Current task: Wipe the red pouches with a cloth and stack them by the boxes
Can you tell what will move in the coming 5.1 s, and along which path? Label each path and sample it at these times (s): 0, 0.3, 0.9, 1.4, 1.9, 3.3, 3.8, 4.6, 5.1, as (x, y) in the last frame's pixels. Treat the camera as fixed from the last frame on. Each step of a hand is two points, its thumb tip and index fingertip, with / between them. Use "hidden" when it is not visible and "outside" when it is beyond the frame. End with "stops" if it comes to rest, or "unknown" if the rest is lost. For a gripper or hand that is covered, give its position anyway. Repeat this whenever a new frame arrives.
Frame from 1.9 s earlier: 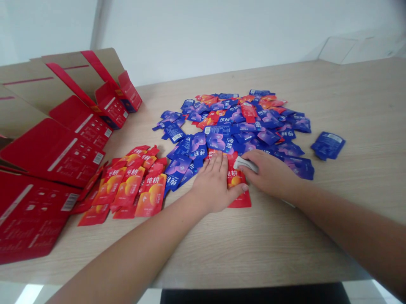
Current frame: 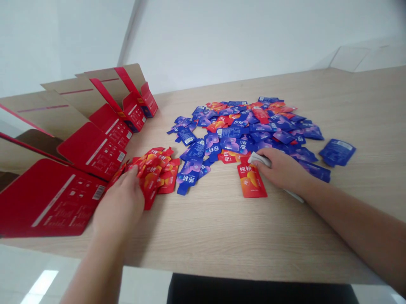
folded white cloth: (258, 159) (257, 159) (257, 159) (257, 158) (252, 167) (250, 195) (247, 207) (248, 175) (245, 197)
red pouch: (147, 184) (150, 176) (149, 181) stops
red pouch: (252, 180) (252, 180) (252, 180) (252, 180) (249, 181) (245, 206) (244, 201) (245, 200) (247, 203)
red pouch: (230, 156) (230, 156) (230, 156) (235, 153) (238, 157) (190, 176) (194, 176) stops
left hand: (140, 181)/(138, 169) (158, 175)/(150, 166) (224, 160)/(212, 142) (240, 164)/(241, 157) (239, 160)/(234, 158) (221, 178)/(229, 176) (254, 223)/(242, 177) (252, 215)/(236, 172) (251, 223)/(235, 173)
right hand: (254, 162)/(254, 160) (254, 161)/(254, 160) (254, 161)/(254, 159) (255, 160)/(254, 157) (256, 171)/(250, 167) (251, 197)/(240, 193) (251, 209)/(245, 209) (248, 181)/(242, 174) (250, 200)/(246, 201)

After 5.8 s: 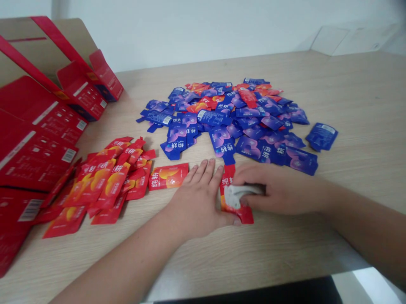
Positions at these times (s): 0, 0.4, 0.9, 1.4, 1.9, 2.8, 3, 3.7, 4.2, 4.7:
folded white cloth: (237, 194) (233, 186) (244, 152) (240, 161) (237, 170) (233, 176) (233, 168) (236, 201) (234, 163) (239, 204)
red pouch: (235, 200) (235, 201) (239, 194) (220, 173) (227, 198) (227, 190) (227, 187) (232, 193) (234, 194) (231, 190)
left hand: (241, 224)/(221, 167) (241, 226)/(222, 167) (260, 251)/(254, 206) (224, 191)/(224, 182) (240, 210)/(225, 185) (245, 204)/(221, 164) (235, 198)/(223, 167) (237, 221)/(224, 166) stops
right hand: (242, 198)/(235, 195) (236, 190)/(238, 191) (239, 157)/(243, 158) (241, 166)/(243, 164) (240, 177)/(236, 171) (230, 181)/(230, 179) (230, 172)/(231, 169) (239, 205)/(235, 204) (232, 167)/(231, 164) (244, 210)/(239, 210)

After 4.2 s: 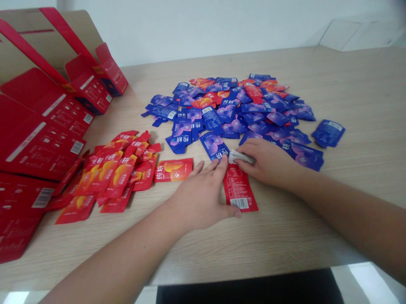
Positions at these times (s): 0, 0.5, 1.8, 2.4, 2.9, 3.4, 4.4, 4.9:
folded white cloth: (239, 157) (244, 197) (241, 177) (245, 148) (246, 150) (245, 150) (249, 150) (249, 147)
red pouch: (239, 187) (235, 183) (240, 189) (240, 176) (181, 175) (121, 174) (112, 172) (112, 172)
red pouch: (174, 171) (174, 171) (174, 171) (174, 171) (174, 171) (174, 171) (241, 186) (231, 170)
left hand: (241, 215)/(228, 160) (241, 216)/(228, 160) (240, 215)/(231, 162) (242, 205)/(243, 188) unknown
right hand: (237, 161)/(236, 159) (249, 202)/(244, 203) (241, 180)/(240, 179) (240, 151)/(244, 150) (240, 153)/(244, 152) (240, 153)/(243, 151) (244, 153)/(245, 151) (245, 150)/(246, 150)

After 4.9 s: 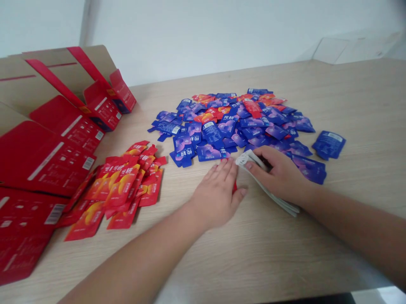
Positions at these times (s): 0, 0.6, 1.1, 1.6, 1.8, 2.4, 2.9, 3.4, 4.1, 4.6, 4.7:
folded white cloth: (251, 160) (241, 179) (244, 176) (241, 196) (242, 182) (248, 167) (239, 191) (236, 164) (241, 194) (246, 161) (250, 158)
red pouch: (234, 185) (236, 193) (237, 191) (235, 188) (237, 190) (239, 186) (234, 182) (238, 186) (235, 186) (241, 190) (243, 187)
left hand: (246, 190)/(238, 167) (245, 194)/(232, 162) (251, 216)/(236, 163) (248, 222)/(233, 162) (250, 220)/(233, 160) (252, 211)/(234, 159) (243, 205)/(228, 158) (244, 207)/(226, 158) (245, 215)/(231, 163) (249, 217)/(243, 164) (257, 227)/(250, 176)
right hand: (247, 163)/(248, 164) (243, 185)/(240, 181) (243, 182)/(235, 176) (247, 204)/(240, 199) (241, 188)/(236, 185) (248, 171)/(245, 167) (239, 196)/(236, 193) (235, 167)/(231, 163) (245, 197)/(235, 197) (246, 163)/(241, 160) (248, 161)/(245, 157)

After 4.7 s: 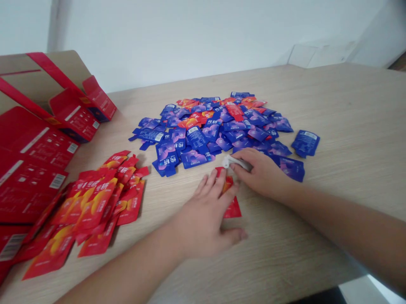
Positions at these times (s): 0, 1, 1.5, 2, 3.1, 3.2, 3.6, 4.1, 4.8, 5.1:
folded white cloth: (234, 163) (238, 156) (235, 162) (232, 189) (234, 171) stops
red pouch: (229, 193) (214, 166) (231, 191) (227, 197) (232, 195) (233, 195) (237, 195) (237, 195) (246, 200) (245, 198)
left hand: (244, 234)/(235, 181) (207, 193)/(220, 168) (233, 202)/(226, 185) (237, 213)/(223, 173) (222, 208)/(225, 177) (220, 204)/(225, 178) (227, 204)/(226, 177) (228, 204)/(224, 172) (238, 224)/(241, 217) (249, 236)/(249, 220)
right hand: (233, 166)/(229, 162) (235, 161)/(234, 158) (234, 166)/(231, 160) (235, 197)/(232, 197) (234, 175)/(231, 173) stops

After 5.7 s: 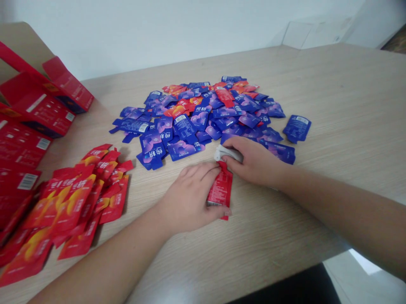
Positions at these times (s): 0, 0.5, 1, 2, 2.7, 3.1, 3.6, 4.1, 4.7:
folded white cloth: (226, 154) (218, 190) (223, 163) (230, 207) (229, 202) (221, 185) (226, 151) stops
red pouch: (220, 189) (218, 193) (218, 191) (218, 181) (218, 178) (221, 180) (223, 179) (163, 193) (74, 214)
left hand: (231, 213)/(221, 174) (231, 213)/(211, 161) (227, 219)/(216, 160) (226, 229)/(225, 166) (219, 200)/(221, 164) (224, 203)/(216, 158) (227, 206)/(229, 178) (199, 195)/(206, 177) (39, 205)/(46, 203)
right hand: (225, 159)/(221, 151) (221, 194)/(219, 192) (222, 168)/(221, 166) (235, 211)/(222, 205) (234, 208)/(227, 205) (220, 188)/(215, 186) (223, 155)/(224, 153) (224, 153)/(225, 150) (223, 155)/(223, 153)

